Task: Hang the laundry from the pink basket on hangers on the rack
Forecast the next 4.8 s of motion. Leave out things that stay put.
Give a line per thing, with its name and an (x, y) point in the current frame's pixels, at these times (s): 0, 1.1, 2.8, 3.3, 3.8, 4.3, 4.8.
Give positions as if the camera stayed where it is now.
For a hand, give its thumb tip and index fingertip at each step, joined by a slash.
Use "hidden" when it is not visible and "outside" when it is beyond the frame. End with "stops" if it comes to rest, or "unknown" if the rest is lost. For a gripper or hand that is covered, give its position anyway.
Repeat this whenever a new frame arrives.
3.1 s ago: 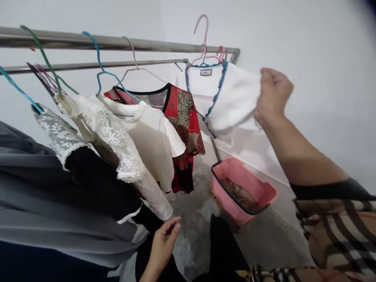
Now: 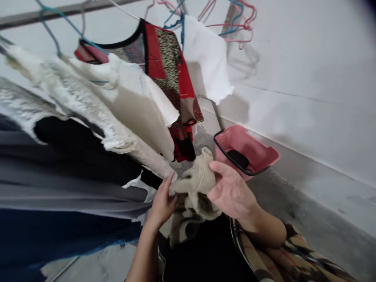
khaki shirt: (193, 196) (194, 201) hidden (185, 183) (185, 182) (192, 188) (207, 189)
blue wire hanger: (230, 23) (230, 23) outside (280, 47) (277, 195) (230, 191) (235, 180)
right hand: (234, 195)/(211, 167) (195, 187)/(187, 178) (213, 6)/(210, 12) (261, 110)/(257, 111) (273, 186)/(267, 187) (215, 181)/(215, 188) (219, 174)/(217, 176)

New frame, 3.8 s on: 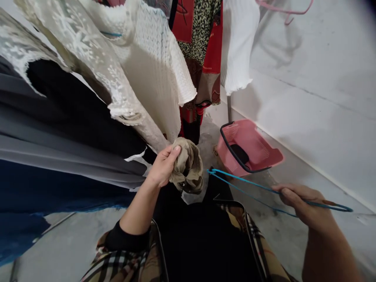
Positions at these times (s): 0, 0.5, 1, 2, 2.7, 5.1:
khaki shirt: (188, 166) (194, 174) (211, 178) (203, 173) (209, 177) (278, 165)
blue wire hanger: (288, 197) (241, 184) (253, 175) (213, 155) (227, 165) (276, 120)
left hand: (182, 147)/(185, 149) (212, 182)/(217, 178) (202, 168)/(203, 163) (175, 164)/(177, 158) (169, 175)/(174, 170) (184, 150)/(186, 150)
right hand: (278, 186)/(270, 187) (220, 171)/(217, 177) (227, 165)/(223, 166) (237, 160)/(236, 157) (252, 156)/(253, 151) outside/(372, 172)

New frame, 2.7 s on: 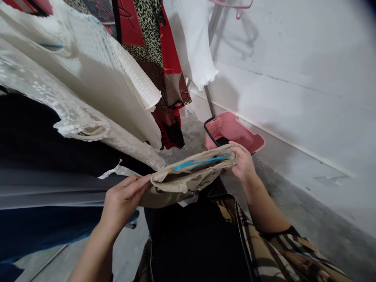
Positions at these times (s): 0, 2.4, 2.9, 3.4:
khaki shirt: (191, 176) (247, 152) (255, 161) (247, 167)
blue wire hanger: (197, 163) (239, 113) (248, 113) (231, 132)
left hand: (148, 184)/(154, 177) (161, 155)/(165, 154) (167, 157)/(170, 158) (171, 158)/(173, 166)
right hand: (230, 147)/(230, 142) (339, 140)/(325, 142) unknown

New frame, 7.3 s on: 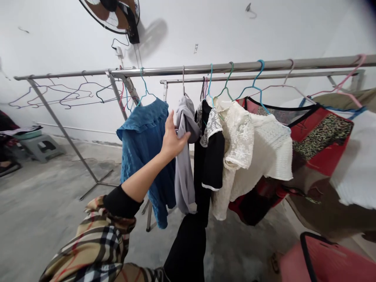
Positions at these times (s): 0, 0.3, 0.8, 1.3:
grey hooded top: (186, 149) (178, 141) (178, 136) (178, 136)
black top with white lace shoulders: (210, 153) (210, 153) (208, 160) (194, 149)
left hand: (189, 133)/(172, 112) (164, 132)/(157, 115) (221, 140)/(213, 116) (182, 124)/(189, 113)

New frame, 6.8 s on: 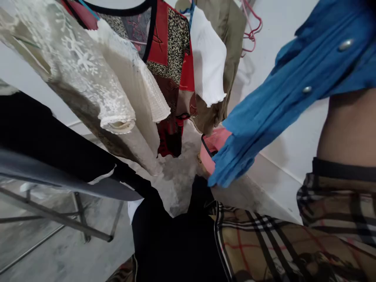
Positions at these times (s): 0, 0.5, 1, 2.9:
grey hooded top: (59, 176) (59, 176) outside outside

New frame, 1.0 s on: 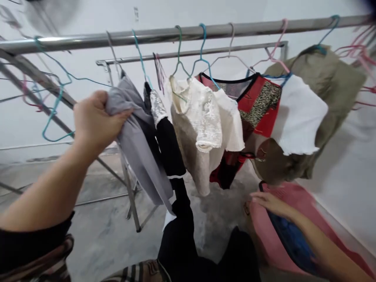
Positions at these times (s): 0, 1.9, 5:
grey hooded top: (138, 137) (133, 139) (270, 213)
black top with white lace shoulders: (166, 141) (166, 141) (165, 149)
left hand: (130, 108)/(117, 112) (129, 129)/(124, 130) (162, 127)/(158, 125)
right hand: (249, 196)/(247, 197) (220, 217)/(215, 214) (248, 202)/(246, 199)

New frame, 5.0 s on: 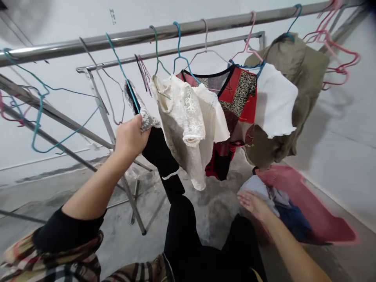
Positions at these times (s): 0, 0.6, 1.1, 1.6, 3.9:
black top with white lace shoulders: (157, 149) (156, 148) (152, 148) (148, 146) hidden
left hand: (150, 127)/(145, 126) (144, 137)/(145, 130) (139, 139)/(136, 141) (130, 136)/(128, 141) (190, 122)/(175, 100)
right hand: (243, 188)/(241, 186) (225, 203)/(224, 199) (224, 208)/(223, 206) (225, 213)/(223, 211) unknown

